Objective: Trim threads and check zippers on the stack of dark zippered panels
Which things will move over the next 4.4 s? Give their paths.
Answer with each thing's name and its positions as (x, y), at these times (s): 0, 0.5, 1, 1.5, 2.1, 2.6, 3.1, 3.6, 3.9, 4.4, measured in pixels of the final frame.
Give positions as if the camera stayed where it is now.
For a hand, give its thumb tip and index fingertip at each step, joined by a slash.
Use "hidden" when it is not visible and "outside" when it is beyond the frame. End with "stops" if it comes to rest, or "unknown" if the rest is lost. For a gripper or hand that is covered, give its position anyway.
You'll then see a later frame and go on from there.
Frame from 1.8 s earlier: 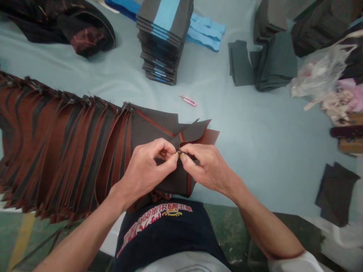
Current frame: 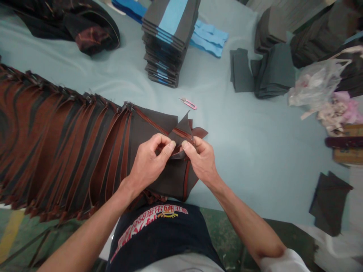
dark panel with red-brown zipper: (178, 150) (173, 149) (171, 149) (182, 160) (168, 180) stops
dark panel with red-brown zipper: (149, 130) (149, 130) (149, 130) (149, 130) (149, 130) (125, 133) (131, 107) (126, 133) (139, 152) (140, 156)
dark panel with red-brown zipper: hidden hidden hidden hidden hidden hidden (121, 127) (121, 127) (125, 141) (131, 132)
left hand: (174, 144)/(171, 151) (177, 159)/(176, 165) (166, 141)/(169, 135) (175, 155)/(178, 152) (161, 159)/(163, 151) (140, 123)/(137, 129) (146, 140)/(151, 143) (151, 158)/(158, 158) (156, 167)/(158, 173) (160, 178)/(161, 184)
right hand: (181, 142)/(184, 153) (183, 148)/(184, 159) (186, 166)/(182, 179) (201, 172)/(202, 178) (150, 126)/(147, 130) (151, 121)/(151, 126) (176, 129)/(172, 128) (151, 132)/(166, 143) (140, 133)/(153, 143) (138, 111)/(140, 136)

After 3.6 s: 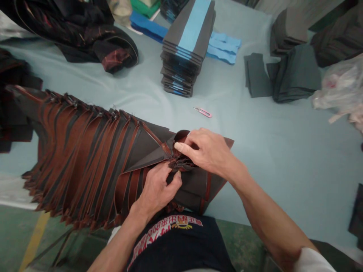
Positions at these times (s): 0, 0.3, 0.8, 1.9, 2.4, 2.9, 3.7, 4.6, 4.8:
dark panel with red-brown zipper: (179, 165) (181, 173) (174, 173) (171, 165) (181, 166) (184, 171) (190, 177) (189, 173) (185, 171)
dark panel with red-brown zipper: (149, 150) (149, 154) (155, 146) (162, 145) stops
left hand: (175, 171)/(181, 170) (179, 180)/(181, 186) (182, 190)/(183, 197) (179, 178)/(183, 179) (178, 178)/(183, 179) (181, 183)/(184, 188) (178, 177)/(183, 176) (179, 175)/(184, 170) (179, 171)/(178, 164)
right hand: (175, 146)/(189, 156) (164, 146)/(177, 156) (164, 126)/(163, 148) (189, 130)/(185, 125) (196, 162)/(193, 168) (178, 152)/(193, 162) (200, 166)/(199, 166) (183, 183)/(183, 178) (184, 167)/(182, 170)

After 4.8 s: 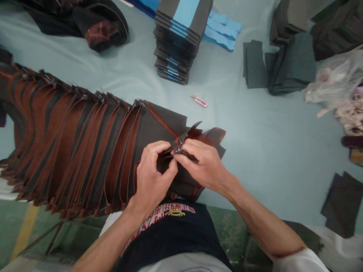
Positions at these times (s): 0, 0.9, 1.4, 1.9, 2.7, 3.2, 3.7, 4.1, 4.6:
dark panel with red-brown zipper: (177, 156) (181, 158) (183, 156) (180, 156) (180, 161) (178, 158) (179, 158) (179, 162) (180, 163)
left hand: (171, 158)/(170, 150) (177, 159)/(180, 160) (177, 157)/(181, 159) (180, 158)/(178, 161) (177, 163)/(178, 164) (174, 166)/(176, 166) (177, 162)/(178, 168) (190, 165)/(171, 167) (188, 158)/(174, 162)
right hand: (176, 153)/(174, 157) (178, 161)/(189, 167) (186, 159)/(191, 168) (186, 161)/(191, 172) (186, 164)/(187, 175) (184, 165)/(185, 176) (186, 163)/(190, 177) (187, 167)/(192, 181) (184, 171)/(186, 175)

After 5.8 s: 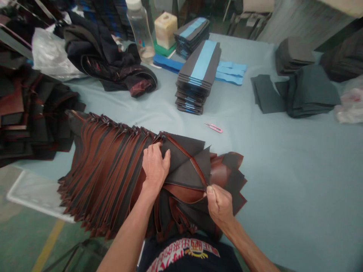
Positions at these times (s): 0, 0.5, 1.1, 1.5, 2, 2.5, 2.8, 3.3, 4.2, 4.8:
dark panel with red-brown zipper: (188, 174) (192, 182) (193, 189) hidden hidden hidden hidden hidden hidden hidden
dark panel with red-brown zipper: (178, 153) (178, 153) (188, 159) (194, 176) (194, 183) stops
left hand: (167, 151)/(161, 145) (169, 152)/(163, 144) (188, 152)/(191, 146) (201, 186)/(205, 195) (189, 193)/(190, 192) (193, 184)/(198, 187) (191, 182)/(195, 183) (189, 180)/(192, 180) (200, 179)/(188, 180) (200, 180)/(187, 182)
right hand: (209, 188)/(208, 202) (214, 194)/(218, 179) (208, 163)/(205, 158) (197, 181)/(204, 184) (202, 185)/(198, 190) (198, 182)/(196, 185) (195, 181)/(193, 180) (199, 178)/(192, 180) (201, 182)/(196, 187) (193, 181)/(196, 188)

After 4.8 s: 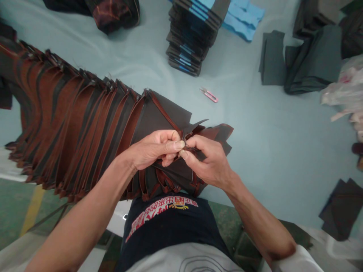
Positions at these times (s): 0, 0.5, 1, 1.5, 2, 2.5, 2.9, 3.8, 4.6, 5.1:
dark panel with red-brown zipper: (183, 150) (181, 149) (167, 133) (172, 133) (171, 144) (166, 152) (166, 152) hidden hidden hidden
dark panel with red-brown zipper: (161, 116) (161, 116) (161, 116) (161, 116) (161, 116) (159, 122) (166, 137) (171, 148) (169, 152) (168, 150)
left hand: (193, 147)/(175, 150) (190, 141)/(176, 149) (150, 112)/(147, 116) (139, 105)/(138, 103) (139, 101)/(138, 100) (151, 116)/(150, 121) (154, 135)/(157, 138) (163, 152)/(167, 144) (178, 163)/(187, 170) (178, 162)/(190, 166)
right hand: (182, 149)/(184, 156) (182, 147)/(187, 155) (193, 140)/(194, 155) (192, 147)/(192, 161) (191, 152)/(185, 138) (177, 117)/(176, 108) (173, 138)/(171, 136) (185, 157)/(182, 163) (183, 166)/(189, 166) (187, 161)/(188, 165)

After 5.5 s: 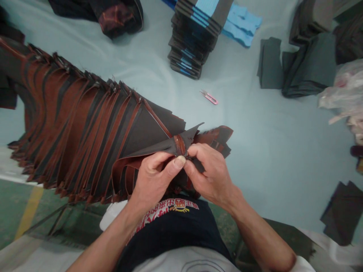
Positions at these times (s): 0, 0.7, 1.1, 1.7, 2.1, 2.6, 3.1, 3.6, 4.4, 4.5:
dark panel with red-brown zipper: (168, 147) (164, 143) (169, 148) (167, 152) (167, 156) hidden hidden hidden hidden hidden
dark panel with red-brown zipper: (147, 128) (147, 128) (147, 128) (147, 128) (147, 128) (166, 137) (165, 149) (178, 160) (178, 155) (175, 154)
left hand: (188, 159)/(186, 161) (173, 138)/(194, 142) (164, 148)/(183, 153) (134, 131)/(133, 124) (140, 121)/(134, 118) (154, 134)/(159, 135) (163, 150)/(170, 150) (167, 159)/(170, 163) (170, 155)/(176, 147) (169, 154)/(174, 142)
right hand: (185, 157)/(185, 165) (177, 159)/(181, 160) (180, 157)/(195, 172) (198, 162)/(199, 178) (194, 170)/(194, 166) (190, 151)/(196, 145) (182, 135)/(190, 132) (186, 154)/(187, 150) (178, 158)/(181, 163) (179, 155)/(177, 159)

